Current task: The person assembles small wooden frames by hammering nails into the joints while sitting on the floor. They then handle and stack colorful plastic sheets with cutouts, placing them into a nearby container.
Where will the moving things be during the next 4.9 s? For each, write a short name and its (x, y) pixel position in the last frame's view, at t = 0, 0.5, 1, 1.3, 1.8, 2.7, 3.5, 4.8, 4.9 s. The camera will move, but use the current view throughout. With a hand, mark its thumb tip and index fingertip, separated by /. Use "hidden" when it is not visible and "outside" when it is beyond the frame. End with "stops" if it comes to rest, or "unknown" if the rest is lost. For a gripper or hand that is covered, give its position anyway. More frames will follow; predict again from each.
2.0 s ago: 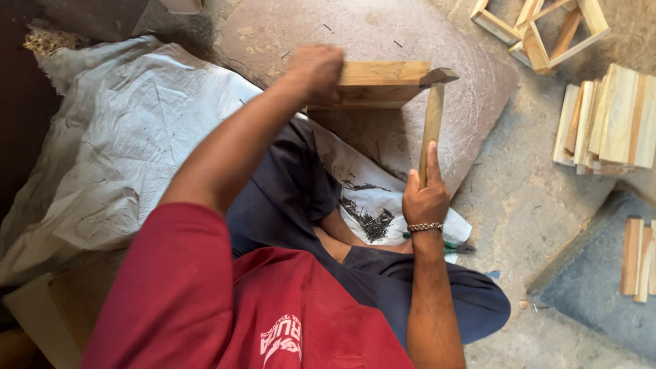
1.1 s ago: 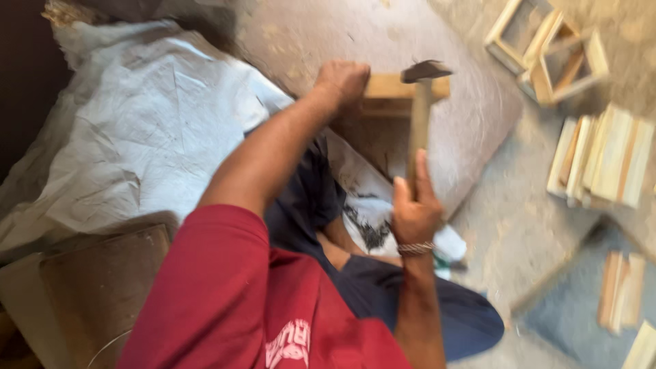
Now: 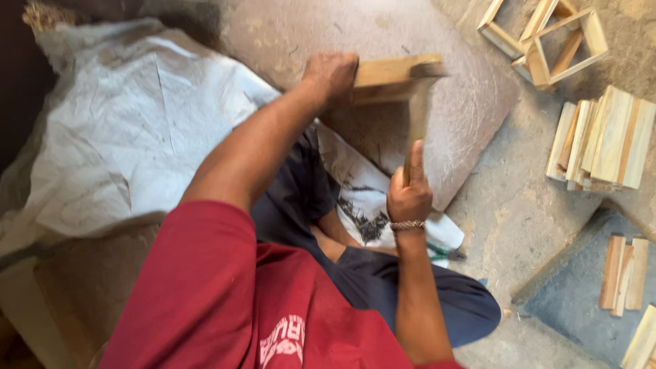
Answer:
shallow wooden box: (381, 80) (381, 75) (371, 90) (374, 99) (354, 100) (363, 99) (373, 105) stops
wooden-handled hammer: (417, 118) (418, 196) (419, 203) (415, 207) (420, 204) (411, 197) (429, 201) (417, 180) (417, 180)
left hand: (344, 86)/(344, 75) (359, 98)/(353, 78) (330, 158)/(365, 154) (333, 167)/(369, 165) (360, 151)/(363, 148) (334, 98)/(312, 74) (356, 235)/(362, 224) (374, 196)/(378, 191) (373, 177)/(376, 173)
right hand: (409, 168)/(427, 138) (394, 215)/(421, 195) (393, 221)/(417, 207) (390, 223)/(414, 214) (393, 220)/(413, 210) (389, 216)/(403, 214) (397, 211)/(421, 206) (409, 130)/(419, 119) (404, 103)/(406, 93)

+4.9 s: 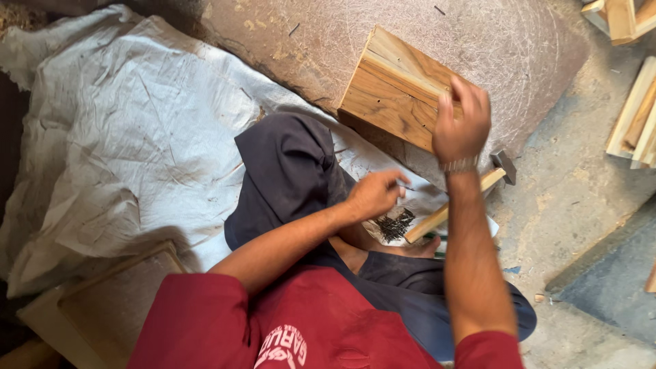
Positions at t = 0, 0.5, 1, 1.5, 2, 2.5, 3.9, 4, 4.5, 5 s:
shallow wooden box: (404, 88) (412, 110) (412, 110) (405, 102) (415, 105) (409, 102) (405, 99) (408, 98) (410, 98) (401, 96)
wooden-handled hammer: (451, 205) (451, 205) (451, 205) (451, 205) (472, 206) (461, 138) (476, 78) (585, 101) (523, 82) (451, 169)
left hand: (402, 186)/(407, 181) (415, 43)/(417, 37) (401, 43)/(408, 34) (400, 44)/(406, 38) (401, 44)/(405, 39) (398, 48)/(405, 23) (376, 50)/(378, 8) (376, 50)/(378, 12) (373, 47)/(372, 19) (355, 32)/(348, 8)
right hand: (447, 98)/(451, 84) (418, 73)/(422, 61) (407, 70)/(408, 52) (429, 95)/(453, 72) (445, 207)/(449, 208) (421, 180)/(457, 155) (442, 141)/(475, 108) (489, 149)/(543, 133) (440, 142)/(482, 126) (419, 201)/(459, 183)

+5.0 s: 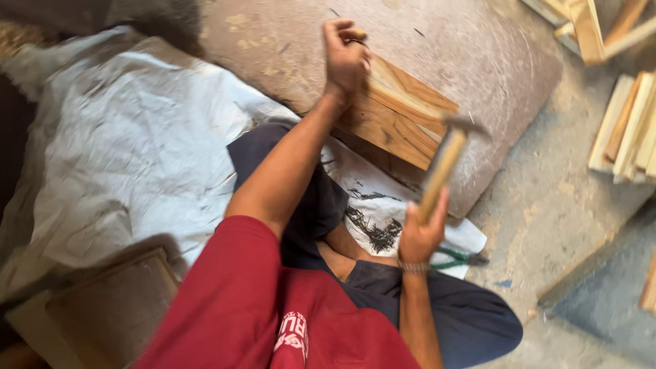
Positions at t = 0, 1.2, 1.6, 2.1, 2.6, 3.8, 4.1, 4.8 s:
shallow wooden box: (396, 108) (416, 134) (416, 134) (416, 134) (416, 134) (403, 134) (403, 124) (381, 106)
wooden-handled hammer: (441, 172) (452, 231) (450, 229) (457, 223) stops
left hand: (351, 48)/(345, 26) (381, 186)/(379, 169) (372, 269)/(377, 251) (386, 248)/(386, 246) (401, 233)/(401, 231) (405, 79)/(401, 76) (430, 135)/(429, 133) (445, 149)/(444, 146)
right hand: (412, 205)/(449, 186) (432, 236)/(458, 222) (425, 234)/(451, 225) (421, 250)/(450, 243) (402, 237)/(396, 235) (402, 201)/(400, 201) (440, 178)/(444, 171) (452, 226)/(471, 218)

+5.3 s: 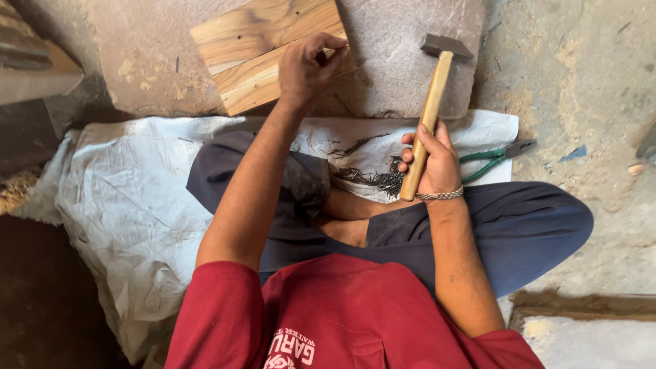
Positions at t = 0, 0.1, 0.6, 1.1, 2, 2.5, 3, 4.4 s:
wooden-handled hammer: (429, 118) (427, 120) (374, 102) (382, 91) (580, 184) (395, 126) (411, 126) (351, 109)
left hand: (344, 48)/(340, 49) (345, 49)/(340, 48) (342, 56)/(323, 8) (342, 55)/outside (314, 38)/(293, 11) (323, 35)/outside (314, 84)/outside (271, 52)/(266, 41)
right hand: (419, 131)/(420, 121) (414, 133)/(425, 112) (373, 145)/(385, 103) (380, 141)/(389, 101) (448, 143)/(502, 122) (383, 158)/(407, 126) (398, 148)/(424, 117) (373, 148)/(387, 113)

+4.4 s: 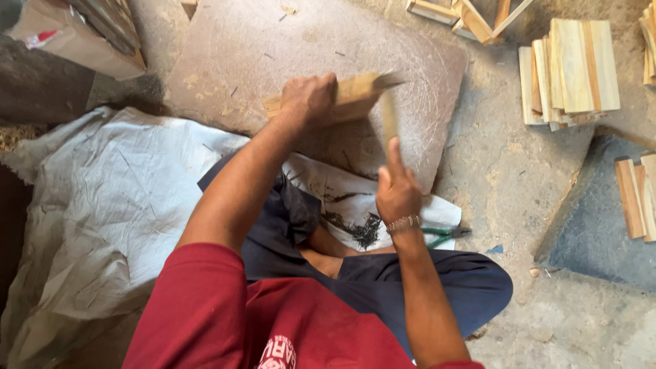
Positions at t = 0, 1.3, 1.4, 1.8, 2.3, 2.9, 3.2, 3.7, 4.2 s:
shallow wooden box: (330, 100) (327, 99) (336, 101) (317, 104) (288, 78) (281, 69) outside outside outside
wooden-handled hammer: (391, 128) (355, 149) (380, 160) (400, 197) (383, 198) (386, 190) (383, 180) (395, 164) (395, 164)
open rectangular wooden frame: (494, 12) (494, 12) (494, 12) (494, 12) (494, 12) (494, 12) (494, 12) (494, 12) outside
left hand: (331, 97)/(329, 91) (298, 120)/(288, 97) (300, 120)/(292, 90) (300, 123)/(283, 108) (275, 136)/(272, 106) (256, 112)/(256, 110) (238, 58)/(243, 29) (337, 82)/(337, 68) (329, 74)/(328, 60)
right hand: (394, 163)/(412, 135) (353, 189)/(368, 157) (368, 198)/(389, 168) (386, 209)/(409, 190) (372, 205)/(391, 189) (369, 202)/(394, 188) (368, 193)/(393, 179) (391, 151)/(414, 140) (473, 32)/(493, 6)

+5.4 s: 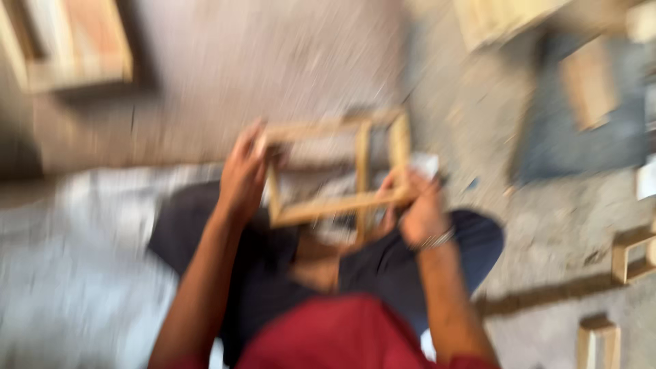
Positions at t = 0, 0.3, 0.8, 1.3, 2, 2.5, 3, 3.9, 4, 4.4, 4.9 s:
open rectangular wooden frame: (336, 169) (325, 179) (338, 168) (349, 179) (348, 187) (332, 202) (307, 209) (280, 125) (273, 114) (276, 106) (276, 106)
left hand: (263, 142)/(264, 119) (260, 144)/(257, 129) (273, 141)/(268, 115) (280, 157)/(271, 124) (273, 156)/(276, 127) (278, 149)/(281, 121) (272, 154)/(273, 127) (218, 128)/(205, 120) (213, 129)/(200, 115) (208, 133)/(198, 125) (212, 135)/(202, 132)
right hand: (409, 167)/(396, 170) (388, 192)/(376, 181) (396, 201)/(386, 182) (405, 220)/(402, 184) (396, 231)/(398, 194) (360, 268)/(377, 215) (343, 279)/(351, 243) (344, 160)/(348, 139) (331, 136)/(328, 124) (409, 133)/(400, 130) (437, 144)/(412, 156)

